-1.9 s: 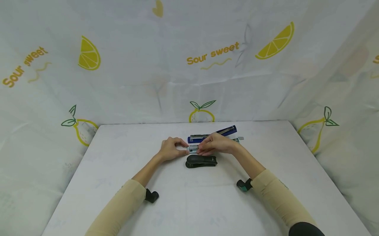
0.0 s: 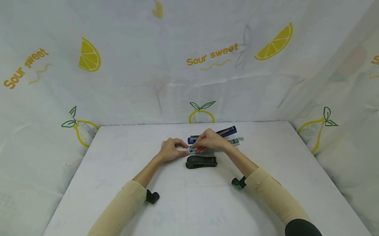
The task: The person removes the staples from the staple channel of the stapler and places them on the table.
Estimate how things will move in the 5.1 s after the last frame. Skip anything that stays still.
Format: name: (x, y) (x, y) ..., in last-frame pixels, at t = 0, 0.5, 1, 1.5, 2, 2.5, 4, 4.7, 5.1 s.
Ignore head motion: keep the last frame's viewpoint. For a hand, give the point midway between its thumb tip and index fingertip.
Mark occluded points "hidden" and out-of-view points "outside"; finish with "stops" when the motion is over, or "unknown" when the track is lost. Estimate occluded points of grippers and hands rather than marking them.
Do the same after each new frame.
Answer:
silver strip of staples: (192, 147) (198, 143) (207, 137) (220, 131) (230, 130) (242, 135) (247, 140) stops
right hand: (199, 146) (205, 144) (215, 137) (228, 133) (240, 132) (251, 137) (255, 141) stops

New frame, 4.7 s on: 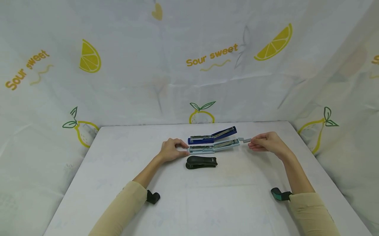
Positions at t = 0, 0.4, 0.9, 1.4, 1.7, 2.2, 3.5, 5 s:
silver strip of staples: (248, 140) (248, 140) (246, 145) (245, 148) stops
left hand: (193, 151) (193, 151) (193, 151) (193, 151) (193, 151) (193, 151) (191, 154) (192, 165)
right hand: (256, 142) (257, 141) (254, 145) (254, 149) (257, 147) (250, 141) (224, 145) (193, 161)

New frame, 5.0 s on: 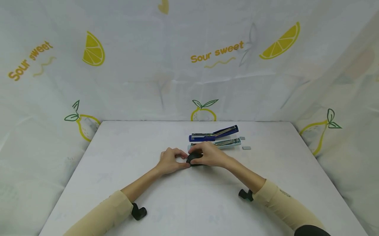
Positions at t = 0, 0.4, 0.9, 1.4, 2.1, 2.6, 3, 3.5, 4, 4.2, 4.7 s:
black stapler: (196, 159) (196, 159) (201, 159) (204, 158) (207, 159) (212, 160) stops
right hand: (194, 159) (194, 159) (197, 156) (207, 152) (225, 148) (240, 150) (246, 153) (247, 154) (243, 150) (240, 150) (226, 153)

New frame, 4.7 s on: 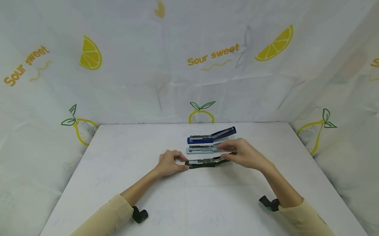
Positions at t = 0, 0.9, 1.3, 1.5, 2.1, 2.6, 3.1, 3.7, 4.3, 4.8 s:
silver strip of staples: (194, 161) (194, 161) (194, 161) (194, 161) (194, 161) (194, 162) (193, 161) (192, 161) (212, 147) (239, 140)
right hand: (225, 154) (205, 164) (204, 165) (204, 165) (204, 164) (204, 164) (202, 163) (200, 163) (222, 151) (248, 145)

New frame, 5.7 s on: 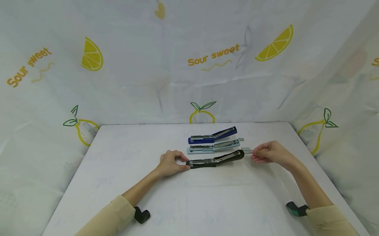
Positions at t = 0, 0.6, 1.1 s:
silver strip of staples: (249, 151) (247, 160) (248, 163)
right hand: (258, 154) (258, 162) (259, 164)

